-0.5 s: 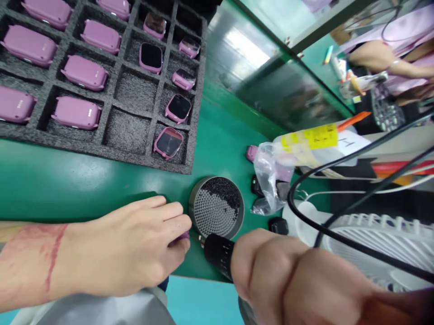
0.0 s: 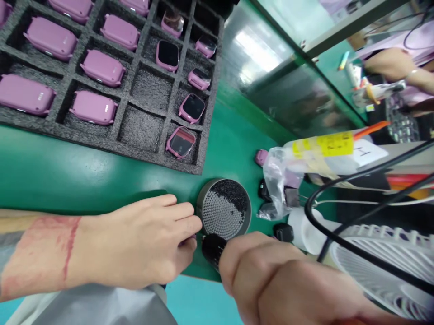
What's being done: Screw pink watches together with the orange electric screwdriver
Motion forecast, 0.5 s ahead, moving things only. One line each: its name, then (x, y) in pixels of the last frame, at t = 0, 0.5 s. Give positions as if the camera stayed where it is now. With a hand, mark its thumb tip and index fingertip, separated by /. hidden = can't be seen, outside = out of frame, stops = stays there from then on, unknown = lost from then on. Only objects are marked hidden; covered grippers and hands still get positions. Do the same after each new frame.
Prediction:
left hand: (181, 248)/(168, 252) (165, 250)/(175, 253)

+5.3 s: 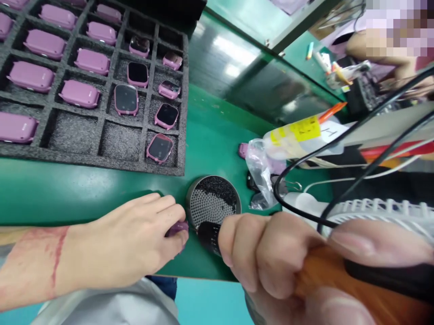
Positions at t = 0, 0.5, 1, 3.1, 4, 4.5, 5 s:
orange electric screwdriver: (319, 271) (360, 273) (404, 275) (350, 256) (305, 278) (290, 286) (332, 253)
pink watch: (176, 230) (178, 238) (178, 241) (179, 237) (183, 236) (184, 238) (183, 240)
left hand: (172, 237)/(178, 237) (193, 238)/(192, 239) (193, 212)/(186, 230) (194, 257)/(182, 241) (182, 249)/(185, 243) (184, 247)/(171, 252) (173, 252)/(176, 255)

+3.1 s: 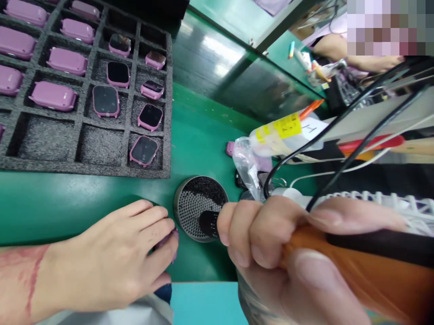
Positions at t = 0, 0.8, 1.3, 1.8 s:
orange electric screwdriver: (319, 257) (284, 278) (272, 285) (304, 254)
left hand: (180, 261)/(170, 245) (171, 253)/(174, 246) (173, 250)/(160, 257) (162, 256)/(165, 259)

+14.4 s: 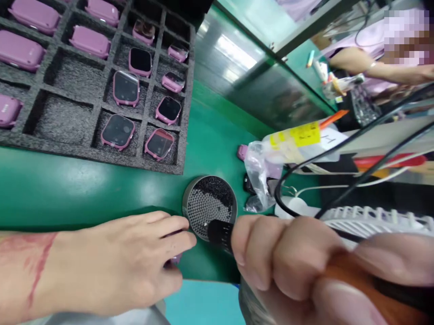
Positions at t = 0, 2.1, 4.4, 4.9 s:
orange electric screwdriver: (325, 271) (333, 280) hidden hidden
pink watch: (174, 258) (170, 240) (181, 241) (63, 122)
left hand: (171, 273)/(161, 276) (171, 261)/(171, 250) (180, 242)/(189, 238) (66, 108)/(70, 106)

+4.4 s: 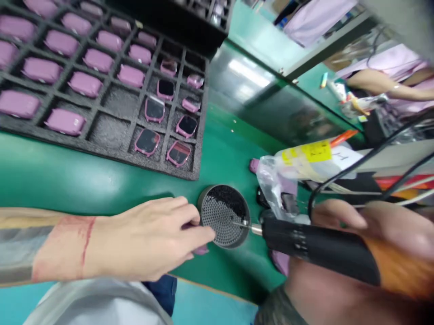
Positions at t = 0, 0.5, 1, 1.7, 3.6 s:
pink watch: (197, 242) (110, 132) stops
pink watch: (132, 76) (132, 76) (131, 69) (179, 233) (192, 242)
left hand: (196, 242)/(204, 239) (115, 123)/(115, 121) (153, 74)/(146, 59) (190, 244)/(198, 225) (185, 250)/(186, 250)

